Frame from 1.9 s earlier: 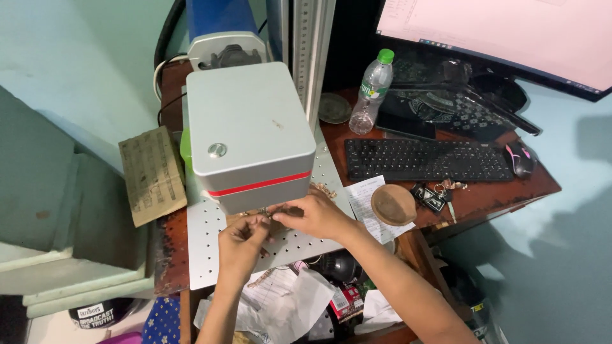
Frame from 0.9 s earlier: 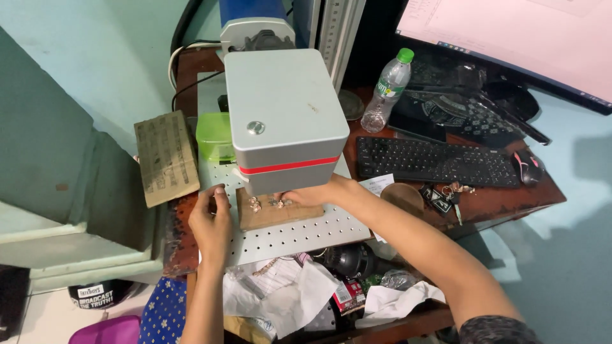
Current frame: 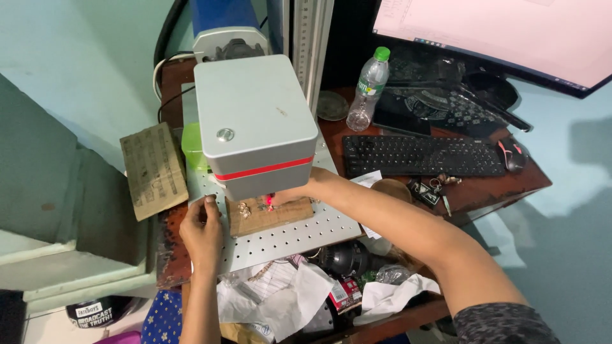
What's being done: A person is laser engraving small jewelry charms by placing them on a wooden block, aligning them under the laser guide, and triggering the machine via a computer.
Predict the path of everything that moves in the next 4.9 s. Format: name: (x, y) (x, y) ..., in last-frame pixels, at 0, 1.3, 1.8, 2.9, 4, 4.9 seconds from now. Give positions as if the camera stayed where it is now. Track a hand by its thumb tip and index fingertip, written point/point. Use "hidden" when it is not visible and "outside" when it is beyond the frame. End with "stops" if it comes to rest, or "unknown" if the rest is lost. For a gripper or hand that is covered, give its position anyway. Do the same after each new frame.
left hand: (208, 198)/(213, 197) (209, 200)/(214, 199) (206, 200)/(212, 198) (266, 241)/(226, 198) stops
right hand: (316, 202)/(312, 202) (274, 203)/(269, 203) (274, 202)/(268, 192) (300, 223)/(300, 186) outside/(313, 322) (310, 217)/(305, 194)

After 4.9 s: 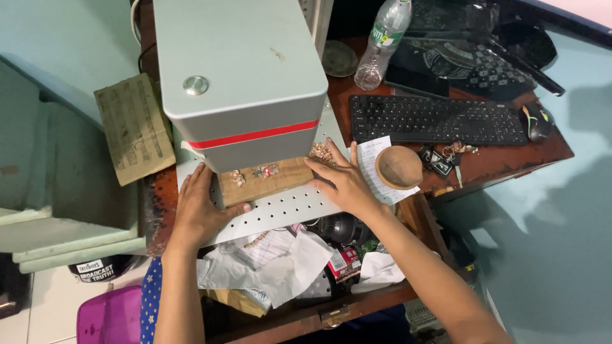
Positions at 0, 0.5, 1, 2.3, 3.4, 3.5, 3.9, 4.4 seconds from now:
right hand: (307, 185)/(303, 160) (308, 185)/(303, 160) (308, 183)/(302, 159) (308, 180)/(300, 157) (307, 180)/(300, 156) (307, 179)/(300, 157) (311, 174)/(309, 147) (373, 105)/(375, 97)

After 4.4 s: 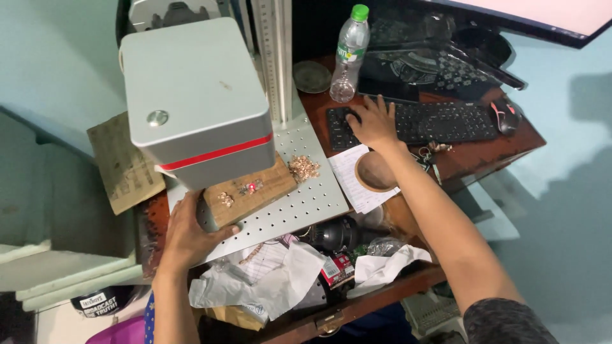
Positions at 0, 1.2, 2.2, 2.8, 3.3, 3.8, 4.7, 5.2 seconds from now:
small gold charm: hidden hidden hidden hidden (224, 199) (259, 195) (265, 184) (253, 190)
left hand: (238, 237)/(201, 190) (243, 237)/(193, 181) (212, 210)/(212, 191) (215, 213)/(218, 197) (214, 212)/(216, 197) (259, 196)/(255, 192) (251, 213)/(224, 192) (248, 220)/(204, 180)
right hand: (347, 115)/(350, 108) (253, 185)/(250, 182) (269, 179)/(261, 175) (225, 205)/(229, 199) (232, 206)/(230, 201) (262, 200)/(259, 198) (270, 184)/(268, 181) (253, 185)/(251, 185)

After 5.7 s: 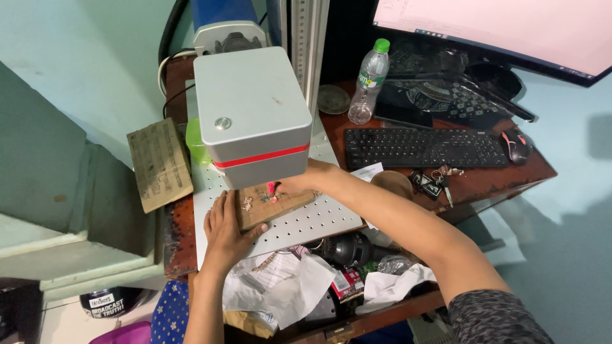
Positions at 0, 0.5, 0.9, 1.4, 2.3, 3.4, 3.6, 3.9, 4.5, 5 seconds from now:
right hand: (276, 195)/(273, 196) (278, 189)/(280, 188) (271, 194)/(268, 195) (269, 197)/(273, 196) (282, 175)/(267, 187) (291, 158)/(272, 162) (278, 191)/(278, 174) (302, 219)/(296, 173) (299, 216)/(295, 179) (301, 217)/(296, 181)

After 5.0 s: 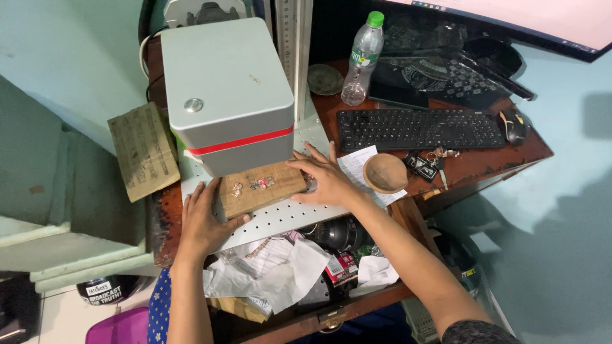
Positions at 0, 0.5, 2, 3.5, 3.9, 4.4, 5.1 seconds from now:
left hand: (253, 222)/(217, 180) (252, 224)/(217, 180) (249, 218)/(217, 177) (251, 218)/(211, 173) (251, 219)/(212, 173) (217, 199)/(222, 186) (220, 202)/(216, 183)
right hand: (292, 203)/(286, 166) (292, 203)/(287, 166) (294, 200)/(287, 161) (285, 163)/(286, 163) (268, 174)/(263, 176) (246, 193)/(238, 187) (230, 193)/(228, 186)

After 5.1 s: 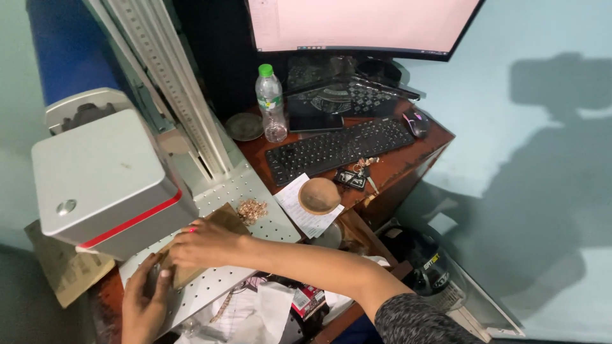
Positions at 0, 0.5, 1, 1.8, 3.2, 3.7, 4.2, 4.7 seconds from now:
small gold charm: hidden (176, 265) (185, 270) (201, 246) (202, 243) (203, 241) stops
left hand: (166, 274)/(158, 257) (190, 270)/(173, 261) (190, 270)/(186, 270) (173, 270)/(176, 274) (154, 266)/(162, 276) stops
right hand: (173, 262)/(172, 256) (175, 261)/(175, 267) (185, 267)/(188, 268) (205, 241)/(203, 243) (192, 239)/(196, 234) stops

